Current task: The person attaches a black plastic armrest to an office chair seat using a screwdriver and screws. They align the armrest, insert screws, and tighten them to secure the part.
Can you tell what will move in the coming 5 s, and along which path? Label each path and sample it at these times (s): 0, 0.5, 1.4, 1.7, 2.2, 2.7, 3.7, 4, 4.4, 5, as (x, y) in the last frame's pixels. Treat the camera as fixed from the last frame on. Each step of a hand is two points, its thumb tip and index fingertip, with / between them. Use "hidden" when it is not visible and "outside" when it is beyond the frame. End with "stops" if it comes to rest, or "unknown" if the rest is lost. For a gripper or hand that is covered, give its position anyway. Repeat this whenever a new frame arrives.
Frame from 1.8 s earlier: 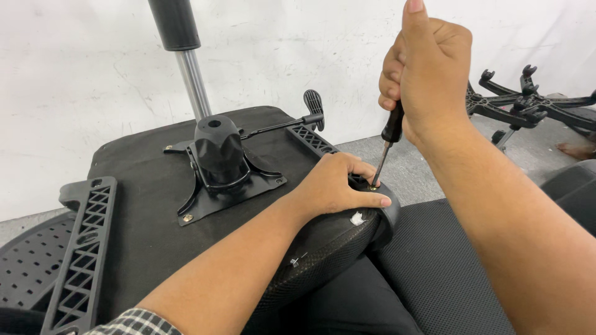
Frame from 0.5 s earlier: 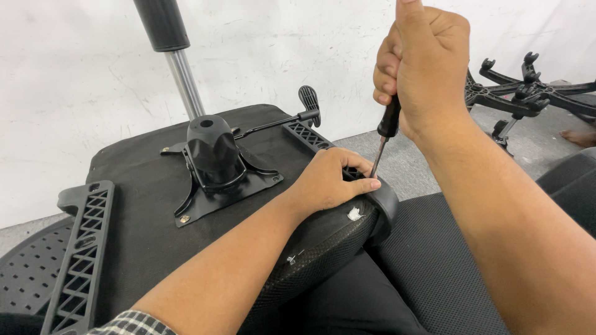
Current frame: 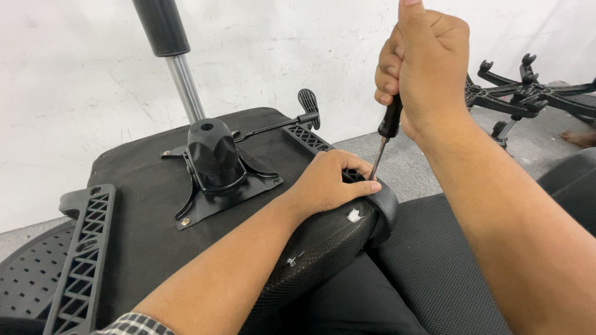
black-handled screwdriver: (393, 113) (391, 113) (386, 122) (395, 108) (383, 109) (389, 112) (375, 110) (378, 111) (382, 113) (372, 110)
left hand: (378, 189)/(368, 188) (378, 188)/(367, 187) (378, 184)/(366, 184) (377, 180)/(373, 177) (377, 180)/(371, 180) (375, 183)/(371, 176) (372, 182)/(371, 178) (372, 184)/(370, 181) (372, 184)/(369, 177) (371, 185)/(369, 182)
right hand: outside/(412, 64) outside/(407, 63) outside/(405, 62) outside/(409, 50) outside/(404, 48) outside/(403, 51) outside/(397, 53) outside/(392, 49) outside/(395, 57) (364, 5)/(368, 58)

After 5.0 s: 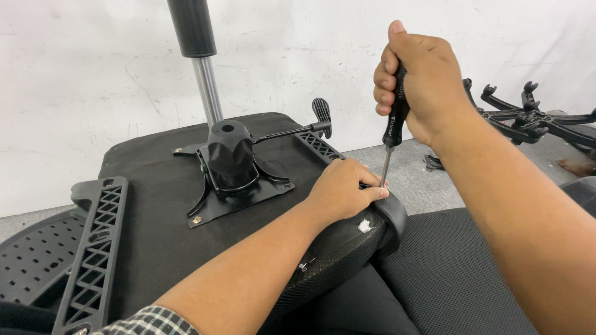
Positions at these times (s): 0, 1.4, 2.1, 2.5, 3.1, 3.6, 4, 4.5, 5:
black-handled screwdriver: (396, 123) (407, 128) (399, 127) (404, 132) (400, 128) (399, 127) (396, 128) (403, 131) (383, 150)
left hand: (385, 195)/(382, 192) (387, 193)/(382, 186) (387, 193)/(386, 189) (388, 194)/(383, 187) (387, 193)/(384, 194) (384, 194)/(382, 191) (385, 192)/(383, 189) (383, 190)/(383, 177) (319, 131)/(317, 135)
right hand: (397, 24)/(396, 73) (444, 24)/(418, 73) (408, 25)/(418, 70) (432, 27)/(415, 75) (413, 27)/(418, 69) (420, 20)/(415, 72) (402, 27)/(403, 79) (395, 58)/(403, 90) (433, 94)/(404, 118)

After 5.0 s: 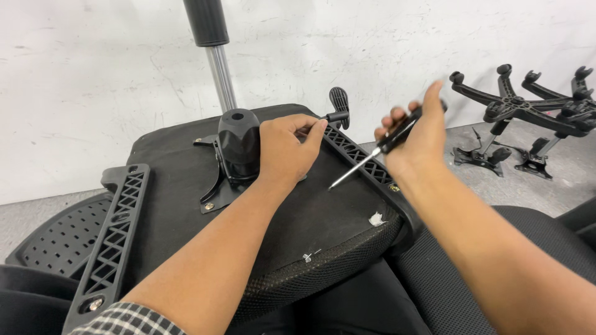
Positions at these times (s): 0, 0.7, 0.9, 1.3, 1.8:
black-handled screwdriver: (391, 141) (373, 149) (367, 151) (360, 147) (344, 143)
left hand: (324, 122)/(323, 126) (270, 126)/(252, 127) (267, 131)/(252, 128) stops
right hand: (444, 83)/(414, 109) (415, 99)/(394, 125) (403, 100)/(389, 127) (392, 96)/(381, 124) (375, 94)/(361, 123)

